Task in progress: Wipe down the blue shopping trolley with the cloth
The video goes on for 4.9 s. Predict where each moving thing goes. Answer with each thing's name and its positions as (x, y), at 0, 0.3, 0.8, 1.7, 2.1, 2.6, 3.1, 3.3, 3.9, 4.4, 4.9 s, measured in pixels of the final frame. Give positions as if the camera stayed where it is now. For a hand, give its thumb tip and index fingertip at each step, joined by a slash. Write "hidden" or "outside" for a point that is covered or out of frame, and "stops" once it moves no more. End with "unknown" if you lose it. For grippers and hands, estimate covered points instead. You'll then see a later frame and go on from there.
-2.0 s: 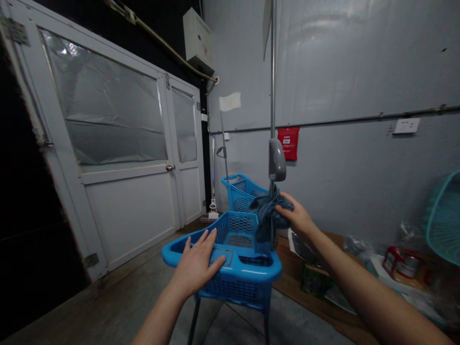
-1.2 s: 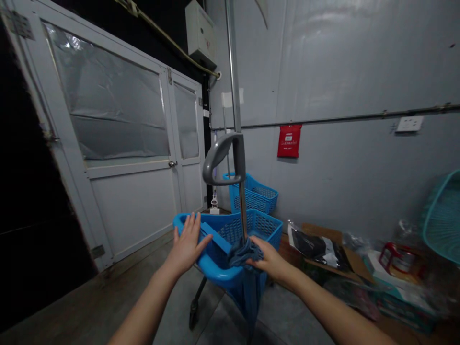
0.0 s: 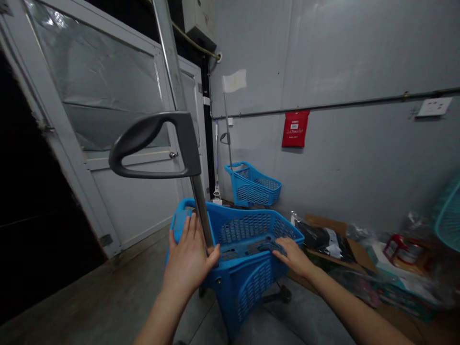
blue shopping trolley: (241, 254) (241, 256) (244, 254) (237, 253) (234, 256) (232, 266) (232, 266) (231, 268) (235, 268) (237, 263) (243, 267)
blue-grey cloth: (262, 249) (265, 248) (246, 255) (277, 316) (285, 290) outside (257, 238) (265, 261) (272, 319) (267, 262) (271, 329)
left hand: (214, 244)/(202, 218) (209, 240)/(199, 212) (198, 236)/(186, 211) (238, 249)/(230, 227) (226, 257)/(226, 233) (216, 256)/(209, 236) (217, 265)/(215, 240) (216, 261)/(213, 238) (215, 258)/(213, 232) (219, 255)/(216, 232) (222, 251)/(218, 228)
right hand: (273, 250)/(272, 243) (267, 250)/(268, 246) (252, 261)/(250, 252) (293, 324)/(272, 301) (294, 291)/(281, 280) (266, 336)/(248, 321) (269, 250)/(261, 238) (277, 274)/(265, 264) (282, 336)/(267, 309) (273, 262)/(267, 256) (277, 339)/(268, 323)

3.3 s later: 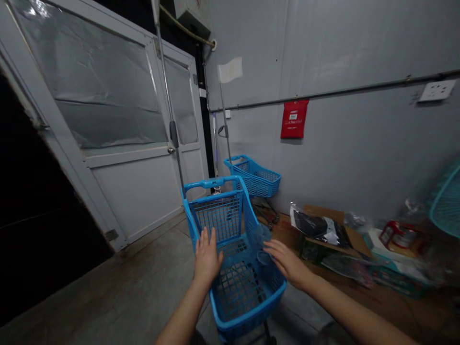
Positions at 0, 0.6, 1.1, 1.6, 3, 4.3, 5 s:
blue shopping trolley: (231, 257) (235, 256) (237, 252) (243, 256) (251, 258) (246, 250) (249, 245)
blue-grey cloth: (264, 249) (270, 301) (266, 250) (269, 309) (299, 217) (266, 266) (234, 301)
left hand: (217, 251)/(214, 230) (216, 248)/(214, 223) (220, 245)/(217, 223) (222, 241)/(218, 220) (221, 275)/(214, 247) (227, 276)/(220, 245) (225, 258)/(221, 239)
right hand: (275, 261)/(264, 252) (279, 315)/(265, 292) (271, 250)/(266, 245) (275, 317)/(266, 304) (303, 214)/(299, 211) (268, 257)/(265, 246) (240, 324)/(236, 287)

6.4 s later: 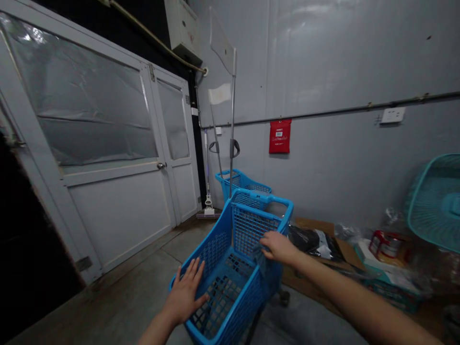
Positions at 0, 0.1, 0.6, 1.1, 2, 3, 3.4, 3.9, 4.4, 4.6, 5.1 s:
blue shopping trolley: (236, 268) (237, 269) (227, 271) (221, 271) (205, 265) (200, 266) (201, 264) (216, 260) (223, 252) stops
blue-grey cloth: (266, 261) (276, 240) (257, 264) (306, 243) (269, 257) (245, 229) (256, 215) (268, 237) (247, 245) (268, 246) (242, 252)
left hand: (205, 297)/(205, 264) (207, 296)/(206, 264) (209, 263)/(204, 247) (219, 268)/(215, 249) (233, 263)/(226, 237) (260, 301)/(244, 242) (262, 308)/(250, 245) (208, 308)/(206, 247) (220, 242)/(210, 223) (215, 243)/(207, 223) (214, 242)/(206, 222)
right hand: (263, 253)/(263, 249) (272, 236)/(271, 233) (260, 259)/(257, 252) (305, 228)/(298, 222) (268, 241)/(259, 233) (253, 237)/(247, 226) (258, 216)/(257, 215) (270, 232)/(266, 225) (258, 266)/(243, 251) (283, 254)/(272, 241) (251, 271)/(242, 257)

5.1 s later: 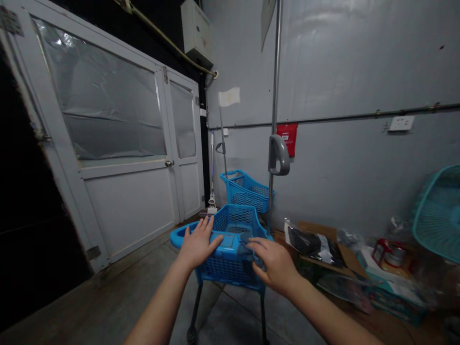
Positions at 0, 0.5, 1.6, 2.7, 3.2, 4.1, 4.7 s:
blue shopping trolley: (231, 247) (232, 247) (227, 245) (223, 251) (224, 247) (237, 260) (248, 261)
blue-grey cloth: (248, 246) (286, 235) (266, 225) (272, 282) (232, 252) (279, 250) (230, 267)
left hand: (221, 236)/(214, 217) (224, 236)/(218, 216) (240, 244)/(232, 218) (218, 246)/(219, 219) (229, 245)/(213, 221) (204, 240)/(192, 217) (208, 242)/(200, 219)
right hand: (257, 264)/(248, 251) (284, 234)/(280, 222) (272, 239)/(260, 236) (277, 267)/(267, 258) (228, 254)/(221, 243) (278, 249)/(274, 240) (230, 261)/(230, 257)

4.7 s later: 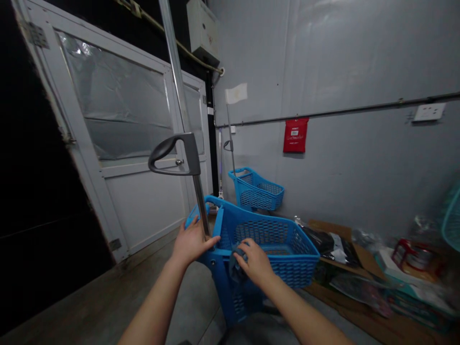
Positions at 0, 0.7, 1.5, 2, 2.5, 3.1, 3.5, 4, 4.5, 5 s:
blue shopping trolley: (255, 257) (255, 254) (249, 256) (249, 254) (250, 246) (244, 263) (244, 258) (248, 266) (250, 272) (248, 274)
blue-grey cloth: (238, 262) (221, 258) (284, 261) (246, 259) (294, 273) (281, 309) (250, 322) (256, 331) (280, 251) (272, 274)
left hand: (216, 237)/(208, 215) (219, 237)/(210, 213) (211, 232)/(204, 208) (202, 227)/(192, 211) (221, 222)/(206, 208) (237, 262)/(235, 240) (231, 259)/(231, 238) (231, 262)/(234, 238) (231, 264)/(237, 240) (227, 263)/(233, 239)
right hand: (238, 256)/(237, 252) (219, 251)/(219, 246) (279, 255)/(278, 254) (246, 259)/(243, 251) (297, 277)/(289, 266) (286, 324)/(270, 303) (251, 340)/(242, 315) outside/(250, 331) (282, 233)/(274, 227) (279, 284)/(275, 283)

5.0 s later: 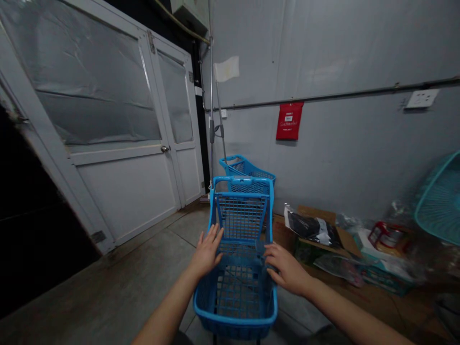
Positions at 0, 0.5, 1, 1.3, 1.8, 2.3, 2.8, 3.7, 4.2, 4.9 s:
blue shopping trolley: (239, 261) (243, 257) (241, 257) (241, 255) (237, 256) (241, 241) (242, 243) (239, 247) (235, 248) (232, 249)
blue-grey cloth: (262, 261) (246, 303) (276, 223) (235, 301) (276, 221) (220, 301) (250, 275) (280, 227) (295, 251) (310, 230)
left hand: (217, 251)/(223, 228) (204, 262)/(197, 241) (208, 259)/(200, 240) (205, 256)/(198, 237) (197, 251)/(189, 237) (202, 234)/(195, 222) (232, 258)/(225, 239) (215, 246)/(209, 234) (245, 250)/(239, 232) (244, 252)/(236, 232)
right hand: (269, 270)/(265, 269) (255, 299)/(252, 289) (272, 223)/(277, 224) (241, 307)/(243, 296) (275, 218)/(274, 218) (222, 315)/(223, 298) (254, 266)/(252, 259) (284, 223)/(282, 223) (301, 234)/(296, 233) (307, 224)/(305, 225)

